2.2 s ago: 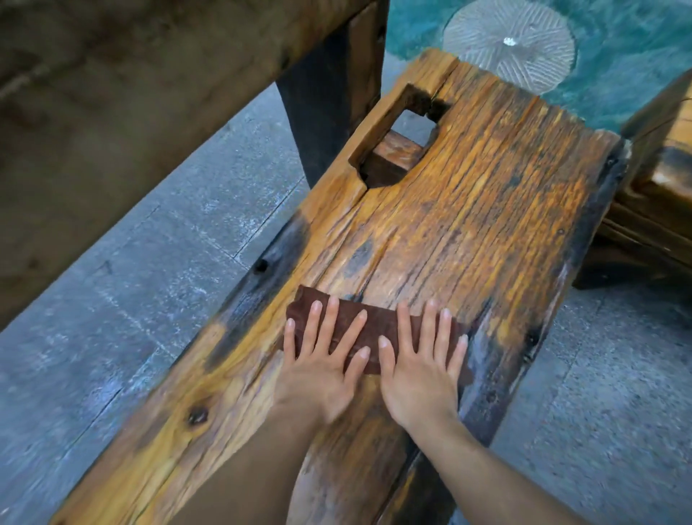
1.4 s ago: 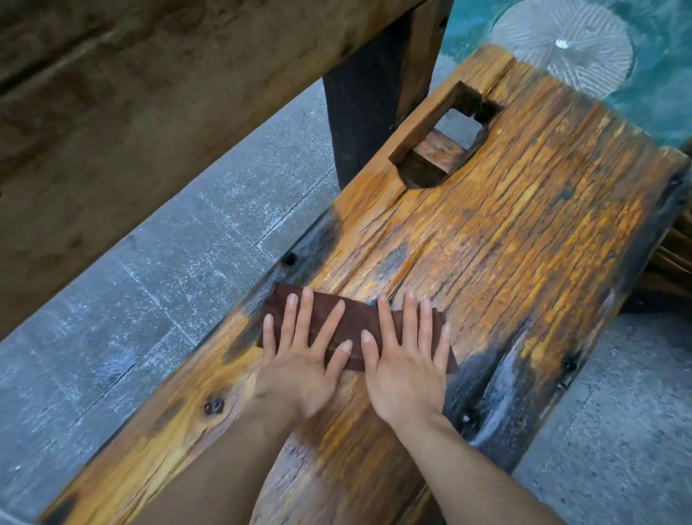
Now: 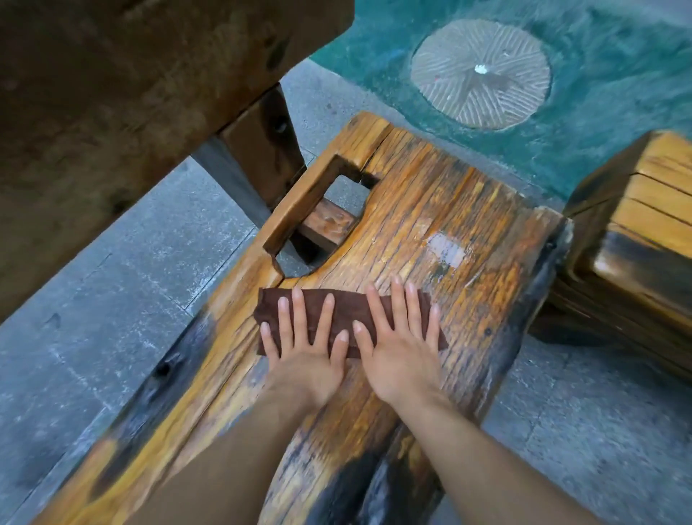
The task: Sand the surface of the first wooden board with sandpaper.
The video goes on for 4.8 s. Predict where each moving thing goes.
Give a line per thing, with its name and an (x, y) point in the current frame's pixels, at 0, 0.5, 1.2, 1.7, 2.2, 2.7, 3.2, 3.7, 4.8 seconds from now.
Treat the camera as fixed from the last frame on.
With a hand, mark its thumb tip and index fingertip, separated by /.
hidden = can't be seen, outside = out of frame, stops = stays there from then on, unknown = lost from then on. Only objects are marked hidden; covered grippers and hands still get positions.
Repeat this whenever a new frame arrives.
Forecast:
folded dark brown sanding cloth: (348, 320) (378, 424) (399, 373) (448, 265) (480, 207) (484, 202) (407, 307) (384, 362) (411, 150)
left hand: (342, 330)/(327, 294) (376, 442)/(366, 396) (401, 383)/(394, 339) (448, 270)/(445, 235) (478, 209)/(479, 176) (480, 210)/(478, 174) (402, 316)/(381, 285) (384, 369)/(364, 337) (408, 158)/(403, 122)
right hand: (362, 319)/(375, 280) (393, 437)/(422, 393) (418, 380)/(441, 342) (464, 271)/(482, 240) (490, 211)/(505, 184) (494, 209)/(514, 179) (423, 307)/(427, 277) (401, 355)/(405, 320) (418, 158)/(426, 131)

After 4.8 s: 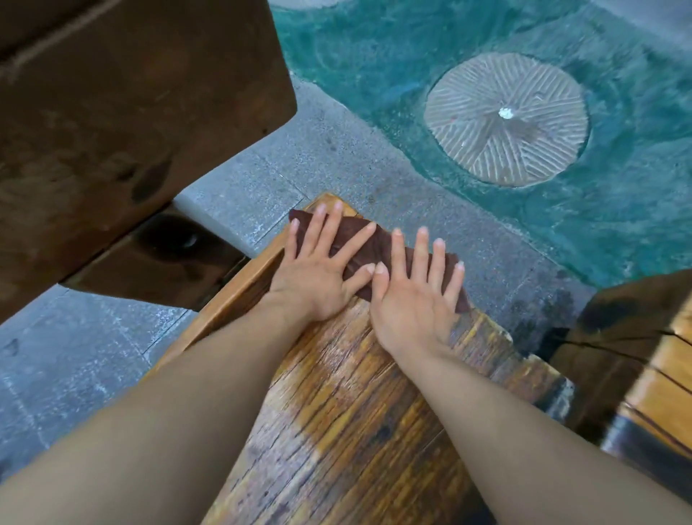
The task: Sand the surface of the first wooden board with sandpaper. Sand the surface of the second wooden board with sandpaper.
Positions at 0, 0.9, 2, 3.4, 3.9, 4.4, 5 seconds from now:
folded dark brown sanding cloth: (376, 255) (415, 443) outside hidden outside outside outside
left hand: (371, 266)/(370, 221) (437, 474)/(431, 425) outside unknown
right hand: (383, 268)/(400, 231) (461, 473)/(469, 422) outside unknown

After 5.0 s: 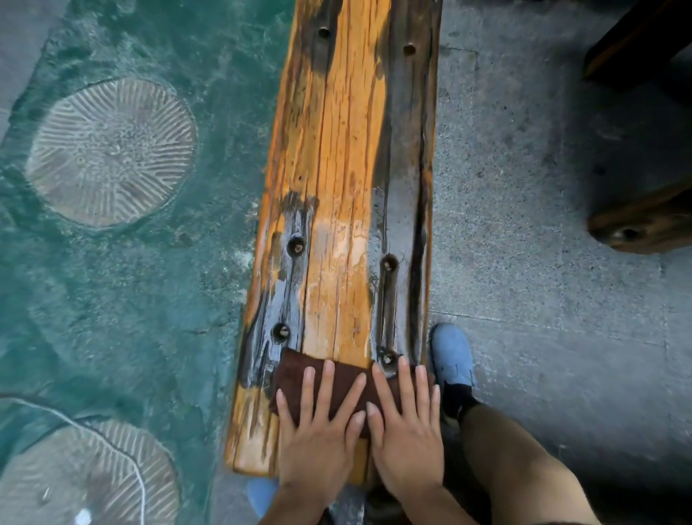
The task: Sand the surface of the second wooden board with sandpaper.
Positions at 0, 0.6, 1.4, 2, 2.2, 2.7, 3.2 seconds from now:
folded dark brown sanding cloth: (346, 393) (357, 318) (313, 379) (341, 447) (340, 438) (324, 315) (327, 231)
left hand: (355, 411)/(353, 371) (363, 334)/(357, 299) (317, 404)/(306, 364) (348, 481)/(342, 438) (343, 459)/(335, 418) (329, 326)/(318, 293) (330, 238)/(319, 206)
right hand: (375, 401)/(380, 365) (379, 328)/(385, 293) (328, 387)/(332, 345) (363, 467)/(367, 423) (363, 451)/(365, 409) (345, 320)/(347, 284) (343, 232)/(343, 199)

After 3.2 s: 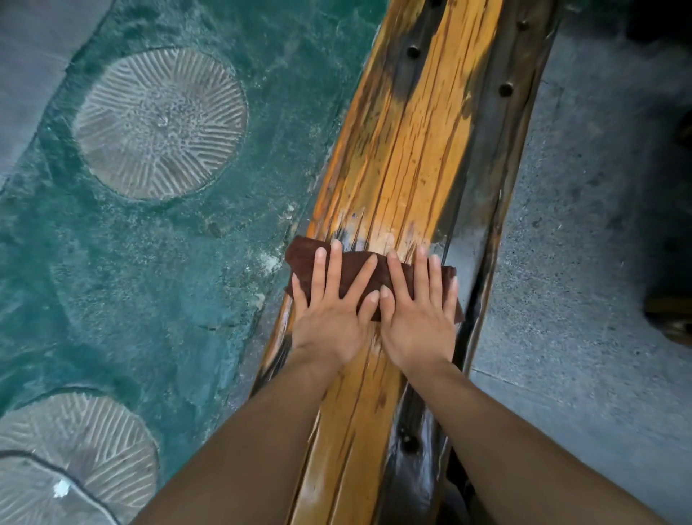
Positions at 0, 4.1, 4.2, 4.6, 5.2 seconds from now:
folded dark brown sanding cloth: (371, 284) (359, 292) (364, 277) (393, 187) (430, 88)
left hand: (372, 292)/(368, 255) (345, 330)/(342, 304) (347, 290)/(342, 264) (396, 187)/(383, 155) (431, 91)/(431, 55)

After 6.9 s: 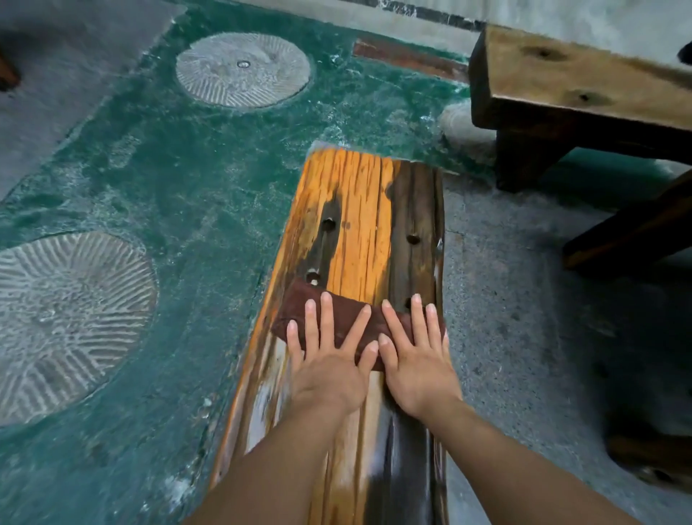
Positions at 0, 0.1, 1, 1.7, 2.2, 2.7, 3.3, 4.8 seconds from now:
folded dark brown sanding cloth: (359, 330) (364, 299) (383, 176) (343, 261) (326, 311) (340, 212) (344, 163) outside
left hand: (373, 340)/(364, 302) (377, 311)/(368, 277) (394, 183)/(386, 162) (348, 269)/(334, 238) (328, 319)/(316, 284) (336, 216)/(327, 192) (341, 168)/(336, 148) outside
right hand: (383, 334)/(388, 299) (388, 307)/(392, 274) (402, 180)/(402, 159) (358, 264)/(358, 230) (336, 315)/(337, 278) (345, 211)/(342, 184) (351, 161)/(350, 140) outside

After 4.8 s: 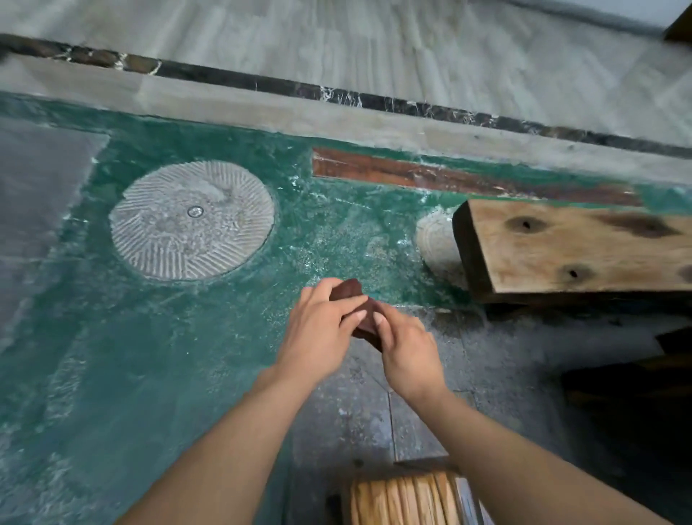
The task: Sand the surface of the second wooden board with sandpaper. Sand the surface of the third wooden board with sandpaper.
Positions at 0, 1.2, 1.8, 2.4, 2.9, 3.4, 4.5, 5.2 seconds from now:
folded dark brown sanding cloth: (361, 313) (666, 197) (517, 237) (499, 251) (500, 256) (530, 254) (555, 248) (493, 221)
left hand: (361, 310)/(366, 294) (668, 194)/(673, 182) (521, 236)/(528, 237) (494, 248)/(504, 249) (498, 253)/(504, 254) (525, 251)/(534, 250) (552, 249)/(563, 241) (492, 219)/(502, 216)
right hand: (378, 314)/(368, 302) outside/(674, 203) (526, 250)/(525, 252) (496, 261)/(510, 262) (498, 265)/(509, 268) (530, 261)/(542, 263) (555, 257)/(572, 257) (491, 230)/(508, 234)

